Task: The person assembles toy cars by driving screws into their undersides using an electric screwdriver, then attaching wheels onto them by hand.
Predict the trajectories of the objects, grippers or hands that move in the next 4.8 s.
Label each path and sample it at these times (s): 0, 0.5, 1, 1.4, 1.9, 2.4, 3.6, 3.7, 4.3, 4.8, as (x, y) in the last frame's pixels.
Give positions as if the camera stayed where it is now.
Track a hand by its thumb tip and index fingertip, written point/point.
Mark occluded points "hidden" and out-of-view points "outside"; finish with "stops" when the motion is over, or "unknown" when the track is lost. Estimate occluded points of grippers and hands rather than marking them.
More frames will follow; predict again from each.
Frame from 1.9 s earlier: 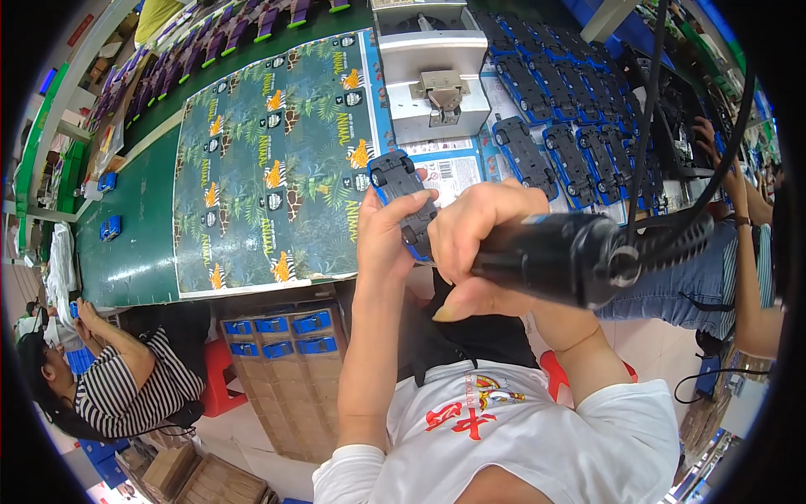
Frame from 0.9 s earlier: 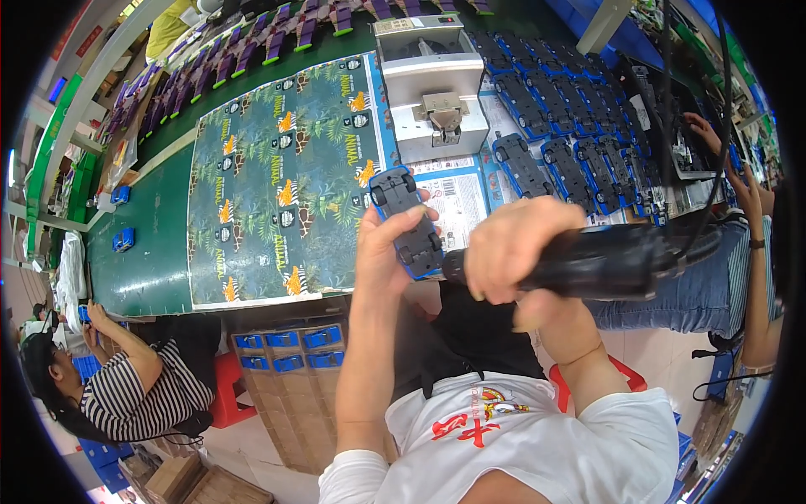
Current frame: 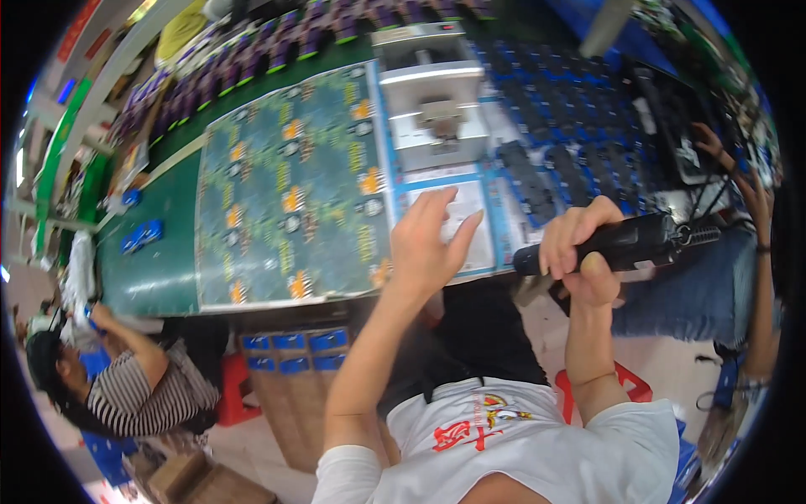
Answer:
black electric screwdriver: (611, 244) (688, 242) (514, 63) (466, 32) (542, 144) (501, 166) (491, 48) (486, 45) (544, 198) (501, 218)
blue toy car: (525, 183) (540, 196) (418, 237) (413, 238) (419, 244) (424, 251) (397, 225) (397, 227) (390, 230) (380, 218)
left hand: (474, 220)/(455, 196) (535, 182)/(502, 167) (403, 215)/(410, 209) (416, 219)/(418, 208) (435, 225)/(428, 205) (437, 233)/(429, 206) (405, 234)/(393, 194) (404, 233)/(392, 195) (413, 228)/(391, 193) (408, 226)/(393, 193)
right hand: (592, 265)/(583, 233) (677, 257)/(662, 223) (424, 71)/(446, 73) (389, 60)/(418, 70) (454, 141)/(470, 144) (393, 198)/(428, 178) (405, 63)/(437, 80) (401, 61)/(435, 79) (455, 228)/(474, 207) (398, 277)/(432, 243)

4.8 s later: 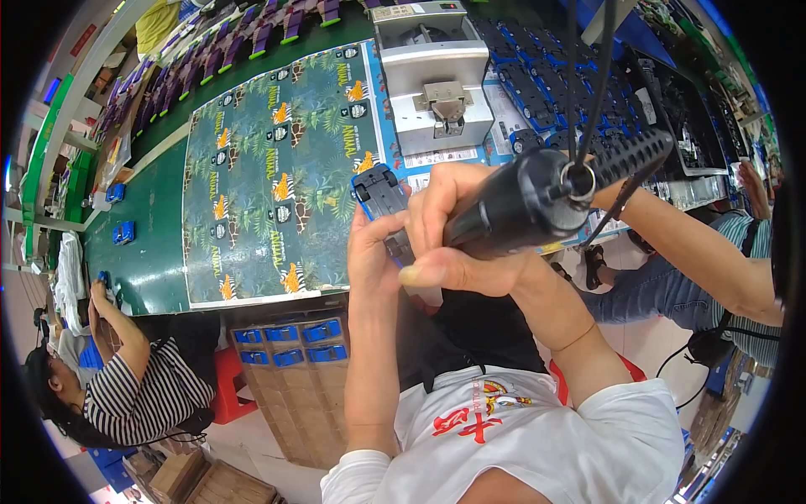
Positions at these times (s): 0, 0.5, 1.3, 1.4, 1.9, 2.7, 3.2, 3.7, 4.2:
black electric screwdriver: (514, 208) (518, 217) (623, 251) (621, 242) (667, 280) (566, 66) (485, 60) (585, 140) (540, 176)
blue toy car: (387, 212) (385, 213) (271, 203) (210, 226) (123, 234) stops
blue toy car: (594, 173) (594, 173) (594, 173) (594, 173) (594, 173) (457, 228) (431, 226) (448, 234) (451, 236)
left hand: (402, 215)/(385, 180) (399, 219)/(388, 187) (300, 235)/(270, 164) (249, 249)/(200, 188) (542, 167)/(502, 154) (428, 204)/(425, 194) (435, 205)/(429, 187) (447, 214)/(439, 191) (445, 209)/(432, 182)
right hand: (403, 275)/(439, 236) (407, 279)/(443, 244) (604, 298)/(590, 242) (604, 287)/(590, 239) (651, 341)/(641, 287) (459, 49)/(485, 44) (419, 66)/(447, 88) (482, 137)/(498, 130) (419, 211)/(448, 181)

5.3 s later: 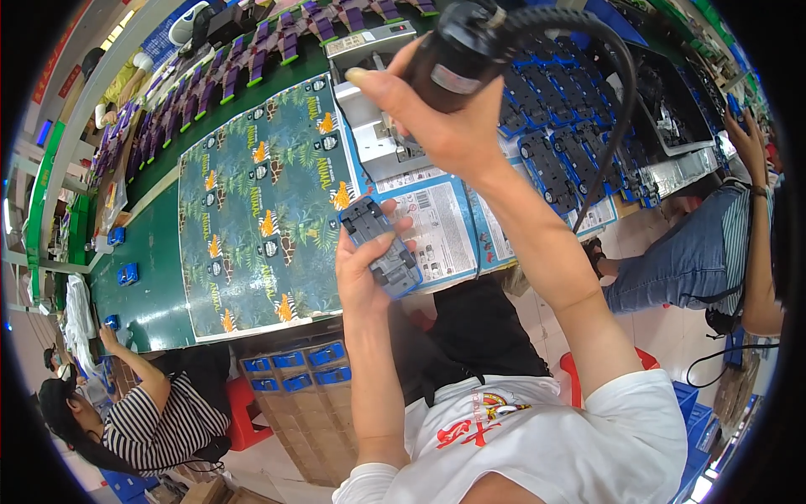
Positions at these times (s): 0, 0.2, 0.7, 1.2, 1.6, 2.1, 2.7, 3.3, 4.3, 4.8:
black electric screwdriver: (451, 66) (397, 36) (523, 205) (491, 240) (490, 236) (501, 231) (547, 228) (620, 304) (452, 65) (481, 95)
blue toy car: (380, 247) (379, 248) (375, 247) (368, 243) (362, 241) (366, 250) (209, 271) (133, 290) stops
blue toy car: (548, 173) (548, 173) (548, 173) (548, 173) (548, 173) (548, 173) (548, 173) (548, 173) (386, 250) (374, 259)
left hand: (388, 240)/(371, 198) (382, 240)/(368, 197) (384, 234)/(367, 204) (382, 231)/(369, 203) (381, 236)/(367, 201) (380, 234)/(373, 200) (260, 284)/(220, 232) (531, 177)/(489, 163) (396, 228)/(388, 213) (399, 225)/(393, 210)
right hand: (361, 87)/(384, 93) (323, 83)/(354, 84) (422, 248)/(447, 223) (388, 309)/(422, 271) (387, 300)/(420, 267) (402, 292)/(427, 265) (518, 247)/(512, 225) (561, 363)/(564, 317) (363, 82)/(387, 78) (407, 88)/(424, 99)

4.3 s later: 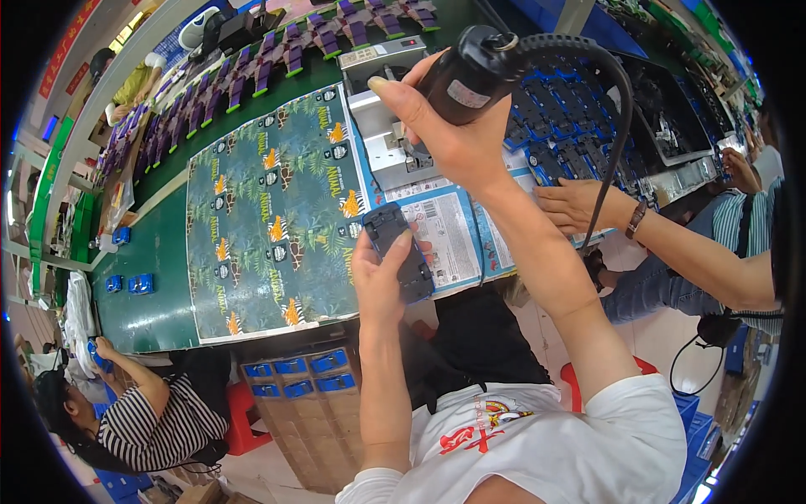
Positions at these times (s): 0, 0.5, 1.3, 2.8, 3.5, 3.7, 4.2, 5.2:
black electric screwdriver: (463, 81) (489, 109) (476, 185) (434, 75) (477, 219) (465, 221) (463, 222) (582, 230)
blue toy car: (399, 252) (400, 254) (405, 264) (370, 250) (368, 244) (367, 241) (364, 239) (237, 243)
left hand: (404, 235)/(396, 222) (407, 232)/(401, 219) (413, 239)/(402, 219) (378, 243)/(361, 211) (385, 237)/(366, 212) (386, 239)/(367, 213) (381, 239)/(364, 213) (270, 267)/(228, 218)
right hand: (381, 94)/(403, 92) (422, 101)/(437, 112) (361, 222)/(392, 201) (361, 92)/(391, 114) (386, 275)/(414, 249) (380, 291)/(410, 256) (377, 294)/(405, 258) (556, 252)/(549, 230)

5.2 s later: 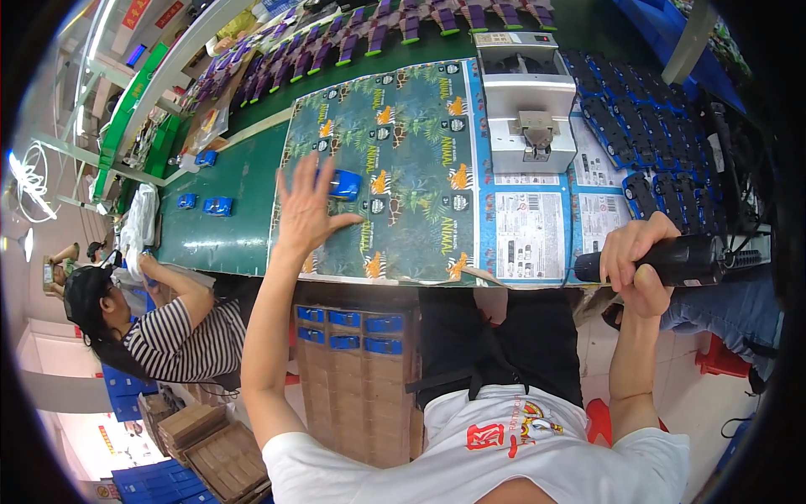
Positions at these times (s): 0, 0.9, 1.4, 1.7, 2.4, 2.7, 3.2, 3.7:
black electric screwdriver: (667, 261) (651, 232) (641, 249) (637, 246) (639, 245) (636, 246) (643, 250) (645, 247)
blue toy car: (338, 185) (347, 197) (424, 230) stops
left hand: (361, 217)/(331, 160) (354, 233)/(364, 189) (374, 205)/(442, 206) (367, 209)/(440, 208) (392, 234)/(445, 194) (415, 237)/(442, 195) (407, 233)/(437, 193) (374, 244)/(438, 193)
right hand: (643, 274)/(640, 252) (603, 219)/(622, 208) (592, 230)/(612, 221) (585, 231)/(606, 218) (589, 228)/(607, 219) (585, 229)/(605, 220) (589, 232)/(611, 221) (589, 233)/(614, 216)

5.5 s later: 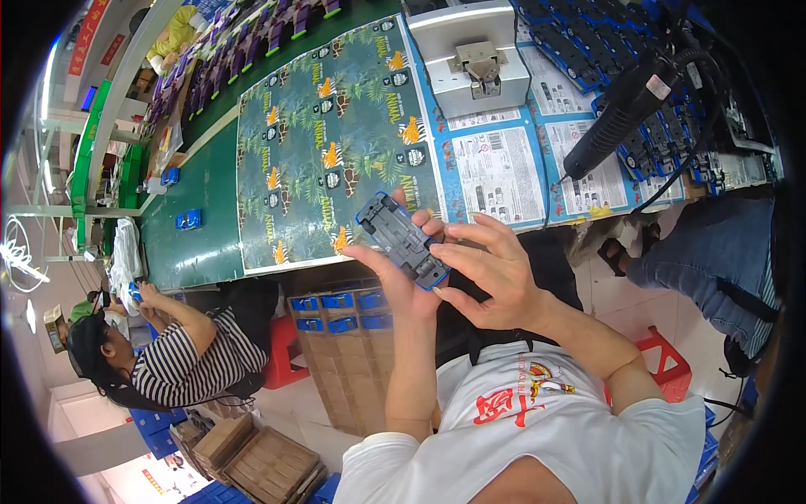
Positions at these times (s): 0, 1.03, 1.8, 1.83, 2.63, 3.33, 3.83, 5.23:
black electric screwdriver: (623, 116) (623, 116) (623, 116) (623, 116) (602, 122) (616, 145) (701, 226) outside
blue toy car: (403, 241) (395, 246) (417, 227) (419, 225) (397, 273) (390, 343) (383, 343) (383, 343)
blue toy car: hidden hidden hidden hidden hidden hidden (613, 150) (465, 175)
left hand: (340, 252)/(400, 196) (338, 262)/(383, 198) (347, 245)/(410, 177) (348, 242)/(412, 174) (357, 272)/(426, 226) (405, 344)/(381, 347) (409, 295)/(405, 287) (456, 161)/(461, 149)
right hand: (449, 291)/(444, 256) (441, 295)/(436, 264) (495, 274)/(503, 235) (509, 268)/(521, 233) (596, 85)/(607, 66) (626, 116)/(630, 83) (679, 228)/(687, 167) (398, 17)/(430, 5)

